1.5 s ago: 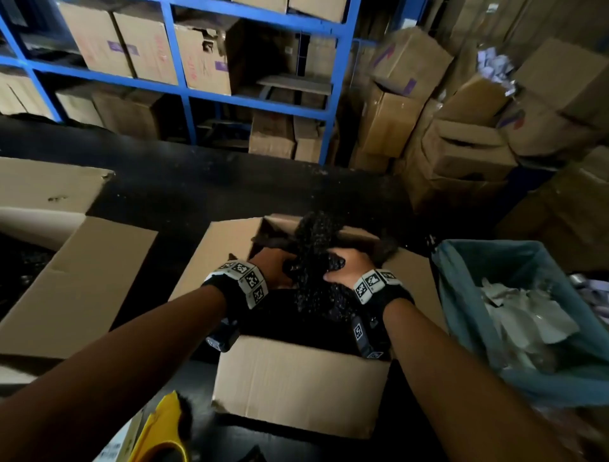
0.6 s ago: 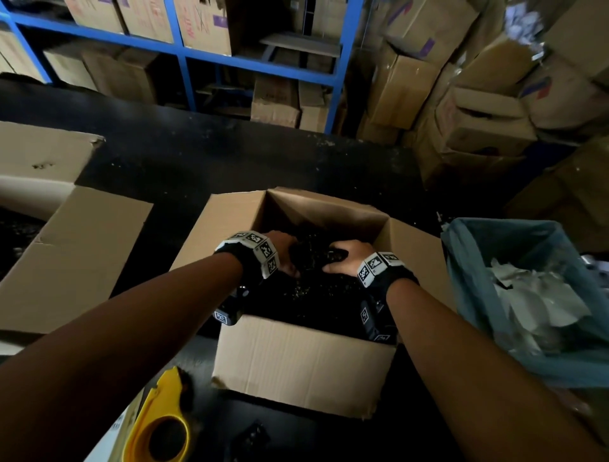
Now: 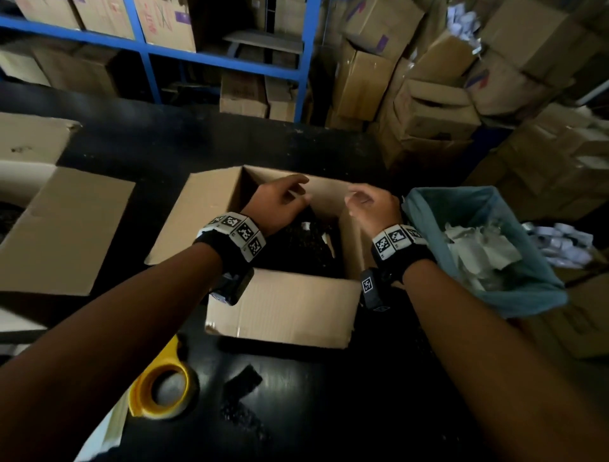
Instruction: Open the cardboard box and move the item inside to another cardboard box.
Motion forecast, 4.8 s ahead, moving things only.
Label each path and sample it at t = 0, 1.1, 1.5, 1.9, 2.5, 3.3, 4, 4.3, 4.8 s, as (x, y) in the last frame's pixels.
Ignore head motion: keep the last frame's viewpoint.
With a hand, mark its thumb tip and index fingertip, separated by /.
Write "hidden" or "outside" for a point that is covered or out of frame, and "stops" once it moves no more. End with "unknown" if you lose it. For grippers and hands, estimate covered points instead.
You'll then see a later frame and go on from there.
black mesh scrap: (238, 400) (238, 400) (281, 384) (298, 378) (332, 355) (270, 207) hidden hidden hidden
black mesh scrap: hidden hidden (378, 298) (380, 315) (384, 340) (297, 181) hidden hidden hidden
left hand: (308, 197)/(307, 181) (289, 391)/(273, 358) (296, 398)/(299, 370) (314, 385)/(318, 374) (352, 377)/(350, 366) (273, 216)/(269, 205) (274, 212)/(270, 209) (261, 289)/(262, 290) outside
right hand: (346, 199)/(344, 191) (403, 368)/(391, 320) (387, 344)/(359, 305) (400, 351)/(373, 324) (408, 342)/(397, 344) (315, 200)/(314, 193) (304, 207)/(302, 206) (342, 223)/(334, 224) (448, 360)/(437, 360)

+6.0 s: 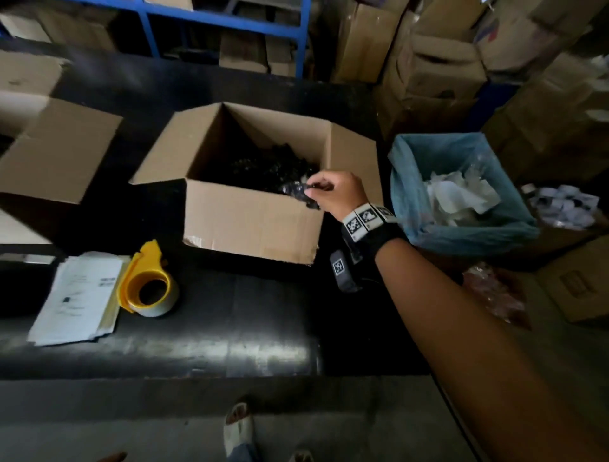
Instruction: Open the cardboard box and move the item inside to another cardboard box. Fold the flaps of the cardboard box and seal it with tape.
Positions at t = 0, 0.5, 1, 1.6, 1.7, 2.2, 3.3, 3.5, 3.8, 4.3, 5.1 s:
small brown cardboard box: (259, 181) (259, 181) (259, 181) (259, 181) (262, 183) (261, 175) (267, 184) (269, 173) (269, 166) stops

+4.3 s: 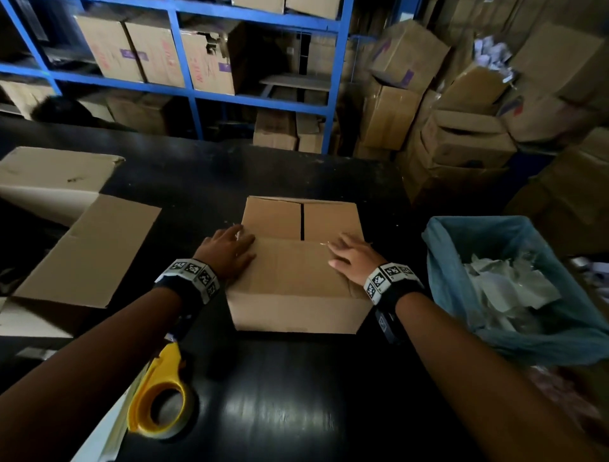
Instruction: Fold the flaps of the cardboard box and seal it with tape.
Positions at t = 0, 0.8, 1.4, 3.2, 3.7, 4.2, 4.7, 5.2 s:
yellow tape dispenser: (160, 395) (160, 395) (160, 395) (183, 381) (201, 361) (209, 312) (269, 240) (276, 233)
left hand: (255, 251)/(253, 233) (257, 191)/(256, 188) (252, 185)/(251, 182) unknown
right hand: (331, 259)/(329, 242) (344, 198)/(349, 194) (355, 196)/(356, 193) (136, 386)/(152, 372) (137, 395)/(173, 345) (164, 333)/(178, 306) (256, 260)/(263, 219) (271, 245)/(264, 202)

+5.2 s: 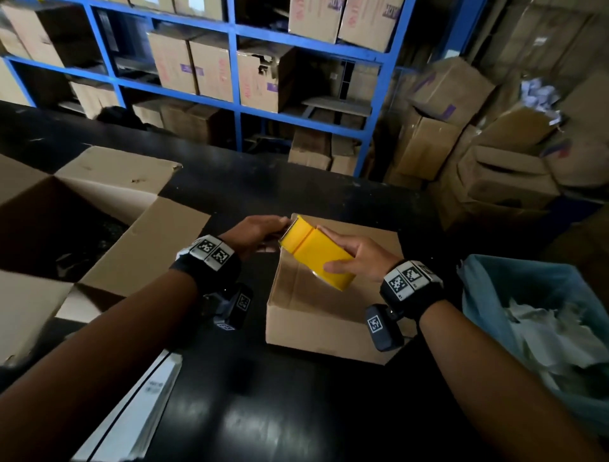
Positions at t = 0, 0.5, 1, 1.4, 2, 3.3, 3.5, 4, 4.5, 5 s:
yellow tape dispenser: (318, 252) (305, 241) (316, 243) (337, 256) (380, 255) (375, 259) (374, 258) (374, 260) (369, 263) (387, 262)
left hand: (286, 218)/(297, 226) (281, 219)/(284, 222) (273, 212)/(274, 217) (259, 217)/(251, 221) (271, 241)/(272, 248) (289, 247)/(288, 249) (314, 271)/(312, 247) (326, 281)/(320, 253) (331, 277)/(325, 254) (334, 277)/(323, 254)
right hand: (322, 266)/(318, 223) (312, 254)/(309, 215) (316, 247)/(309, 214) (331, 258)/(324, 231) (369, 242)/(368, 237) (363, 246)/(365, 240) (361, 246)/(364, 240) (366, 246)/(365, 245) (363, 252)/(356, 245) (381, 249)/(371, 242)

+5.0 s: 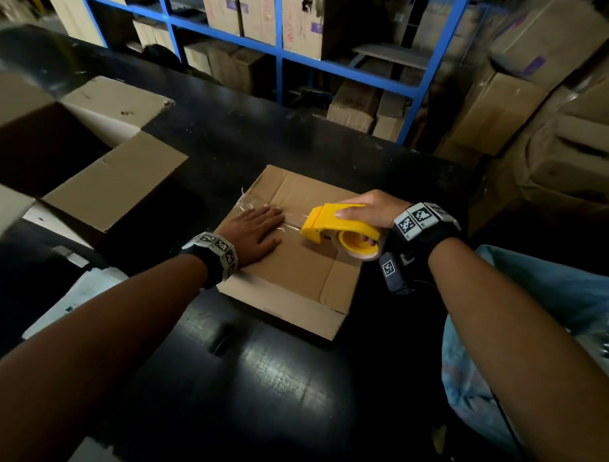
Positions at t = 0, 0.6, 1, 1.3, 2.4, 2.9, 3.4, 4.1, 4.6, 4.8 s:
small brown cardboard box: (293, 252) (293, 252) (292, 250) (287, 247) (282, 242) (282, 242) (282, 242) (283, 241) (274, 245) (274, 245)
yellow tape dispenser: (341, 230) (427, 267) (415, 268) (407, 270) (394, 281) (393, 303) (395, 317) (401, 324) stops
left hand: (281, 236)/(283, 211) (282, 237)/(284, 213) (351, 261)/(345, 229) (356, 282)/(351, 236) (348, 280)/(347, 235) (347, 279)/(347, 235) (348, 274)/(348, 238) (267, 219)/(278, 202) (255, 226)/(272, 213) (254, 235)/(274, 219)
right hand: (333, 213)/(333, 206) (418, 242)/(414, 239) (405, 247)/(403, 243) (397, 247)/(394, 242) (391, 251)/(389, 262) (395, 287)/(387, 285) (374, 325)/(391, 296) (341, 239)/(367, 231) (313, 241)/(320, 219) (295, 248)/(303, 227)

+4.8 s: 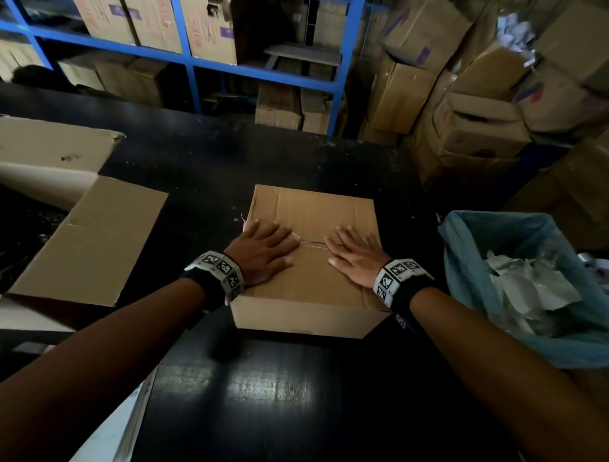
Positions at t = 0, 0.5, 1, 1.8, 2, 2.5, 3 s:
small brown cardboard box: (309, 261) (309, 261) (309, 261) (310, 262) (310, 263) (310, 264) (323, 273)
left hand: (291, 258)/(299, 237) (281, 241)/(282, 227) (271, 235)/(269, 219) (300, 267)/(289, 240) (306, 273)/(289, 238) (282, 246)/(261, 221) (294, 254)/(273, 223)
right hand: (330, 259)/(325, 237) (343, 246)/(340, 235) (364, 240)/(362, 228) (361, 240)/(357, 222) (357, 243)/(354, 228) (360, 245)/(364, 236) (378, 260)/(394, 245)

